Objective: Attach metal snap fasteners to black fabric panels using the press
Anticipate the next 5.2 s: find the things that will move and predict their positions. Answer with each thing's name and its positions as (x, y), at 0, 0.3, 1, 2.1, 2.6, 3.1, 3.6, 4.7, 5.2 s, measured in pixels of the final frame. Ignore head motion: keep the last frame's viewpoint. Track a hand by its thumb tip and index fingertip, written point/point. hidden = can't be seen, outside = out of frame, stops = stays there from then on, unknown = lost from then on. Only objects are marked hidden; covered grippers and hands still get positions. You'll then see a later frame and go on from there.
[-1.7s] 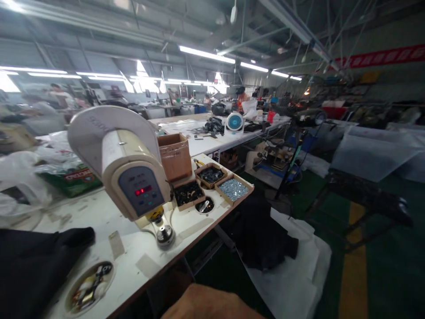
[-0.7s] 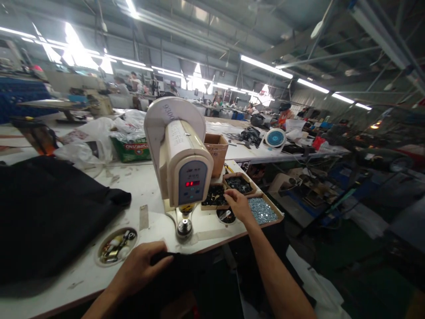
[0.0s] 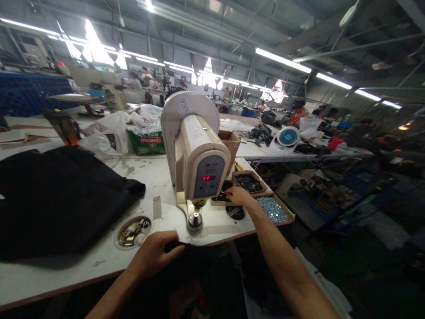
black fabric panel: (189, 276) (182, 275) (171, 281) (172, 278) (176, 275) (179, 272) (174, 284) (177, 275) (176, 276)
dark metal snap cap: hidden hidden (220, 200) (198, 210) hidden hidden hidden hidden hidden
silver snap fastener part: hidden hidden hidden hidden hidden hidden (271, 204) (201, 213) (196, 215)
right hand: (228, 197)/(225, 195) (227, 198)/(226, 194) (221, 202)/(221, 198) (200, 216)/(203, 209) (210, 216)/(206, 210) (267, 203)/(271, 202) (271, 206)/(272, 205) (201, 212)/(201, 212) (197, 215)/(195, 215)

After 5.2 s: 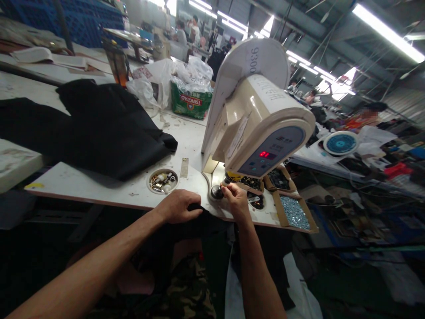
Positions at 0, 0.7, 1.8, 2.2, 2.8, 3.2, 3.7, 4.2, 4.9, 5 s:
black fabric panel: (193, 230) (179, 234) (211, 278) (169, 250) (181, 216) (172, 220) (182, 204) stops
left hand: (200, 211)/(196, 210) (203, 210)/(198, 211) (177, 288)/(187, 258) (98, 228)/(111, 211) (188, 179)/(191, 171) (218, 211)/(217, 205) unknown
right hand: (223, 188)/(220, 188) (205, 227)/(209, 205) (236, 262)/(244, 252) (246, 241)/(244, 235) (221, 212)/(215, 208) (222, 211)/(222, 215) (227, 188)/(221, 185) stops

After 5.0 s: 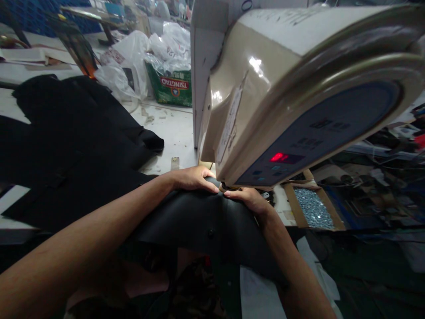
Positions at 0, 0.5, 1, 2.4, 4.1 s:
black fabric panel: (173, 223) (173, 221) (173, 222) (165, 238) (154, 257)
left hand: (219, 194)/(216, 190) (218, 195)/(216, 191) (217, 195)/(216, 188) (213, 220)/(216, 218) (210, 221)/(199, 222)
right hand: (226, 194)/(219, 188) (226, 194)/(220, 186) (225, 195)/(220, 184) (219, 222)/(221, 222) (285, 168)/(286, 170)

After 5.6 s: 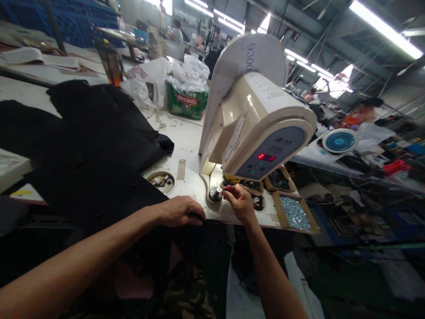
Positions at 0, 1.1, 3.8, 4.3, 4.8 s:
black fabric panel: (136, 244) (148, 238) (217, 218) stops
left hand: (200, 224)/(205, 222) (208, 222)/(210, 222) (219, 187)/(221, 186) unknown
right hand: (222, 192)/(224, 192) (205, 242)/(209, 213) (224, 190)/(219, 182) (223, 190)/(219, 187) (223, 190)/(219, 186)

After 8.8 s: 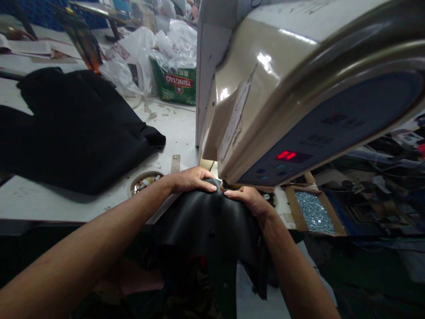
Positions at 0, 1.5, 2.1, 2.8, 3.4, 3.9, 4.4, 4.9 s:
black fabric panel: (212, 229) (211, 230) (199, 304) outside outside outside outside outside
right hand: (227, 193)/(221, 190) (228, 193)/(228, 198) (221, 266)/(218, 233) outside outside outside outside outside

